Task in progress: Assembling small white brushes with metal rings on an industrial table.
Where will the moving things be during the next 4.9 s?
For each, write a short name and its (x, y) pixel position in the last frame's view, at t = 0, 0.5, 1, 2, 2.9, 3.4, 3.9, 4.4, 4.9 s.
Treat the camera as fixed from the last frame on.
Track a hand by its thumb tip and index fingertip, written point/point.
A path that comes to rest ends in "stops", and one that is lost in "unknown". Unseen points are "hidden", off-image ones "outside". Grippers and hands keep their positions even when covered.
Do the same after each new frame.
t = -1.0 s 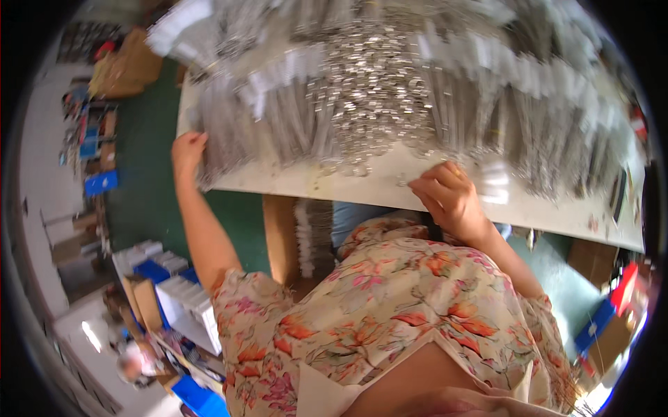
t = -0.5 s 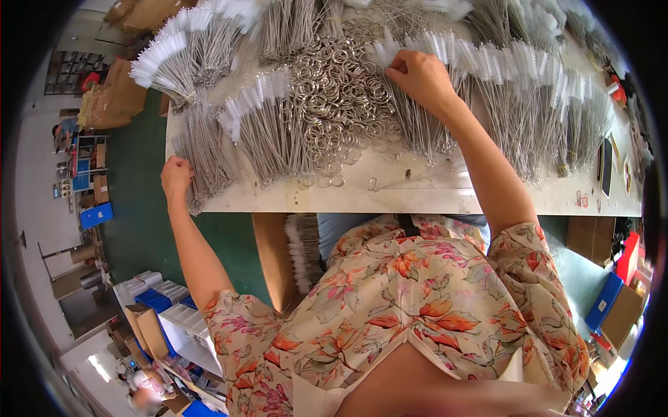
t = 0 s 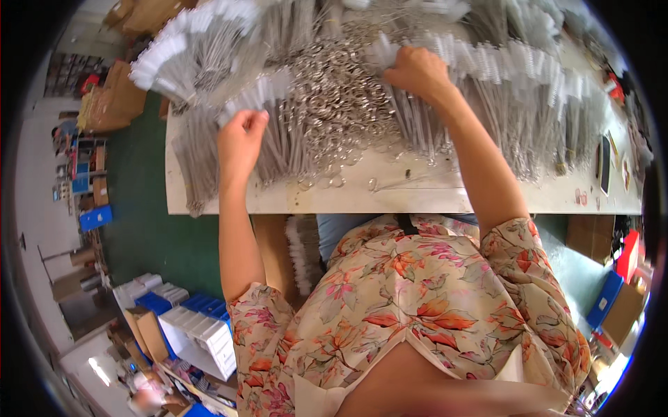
bunch of white-bristled wire brushes: hidden hidden (238, 86) (241, 114) (285, 110) (338, 135) (423, 128) (427, 180) (437, 181)
left hand: (253, 115)/(252, 119) (264, 132)/(255, 133) (229, 110)/(227, 105) (249, 126)/(261, 119) (292, 123)/(305, 119) (368, 93)/(364, 84) (361, 116)/(273, 45) (424, 183)/(417, 164) (380, 177)/(373, 177)
right hand: (388, 73)/(401, 64) (507, 55)/(491, 61) (536, 112)/(537, 111) (611, 83)/(614, 89) (603, 71)/(601, 73) (443, 88)/(424, 76) (430, 113)/(417, 124) (434, 178)/(433, 187) (425, 201)/(424, 195)

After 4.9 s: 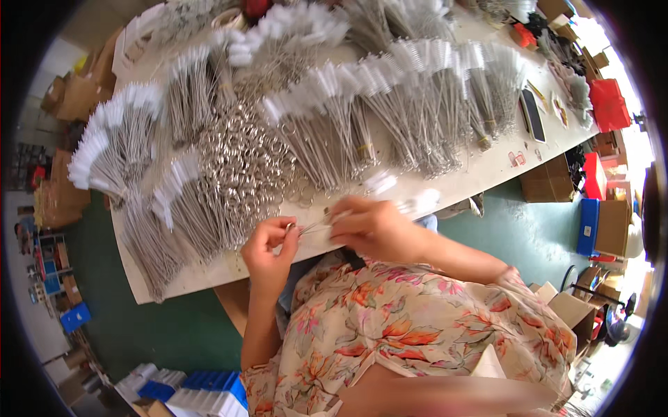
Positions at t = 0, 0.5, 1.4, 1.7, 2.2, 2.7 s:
bunch of white-bristled wire brushes: (350, 216) (298, 227) (266, 232) stops
left hand: (296, 229)/(290, 231) (266, 227)/(271, 214) (256, 231)/(244, 206) (257, 234)/(249, 208) (257, 231)/(243, 203) (253, 220)/(247, 208)
right hand: (341, 241)/(339, 236) (303, 236)/(297, 231) (274, 227)/(277, 222) (272, 232)/(274, 228) (273, 225)/(277, 224) (278, 230)/(279, 227)

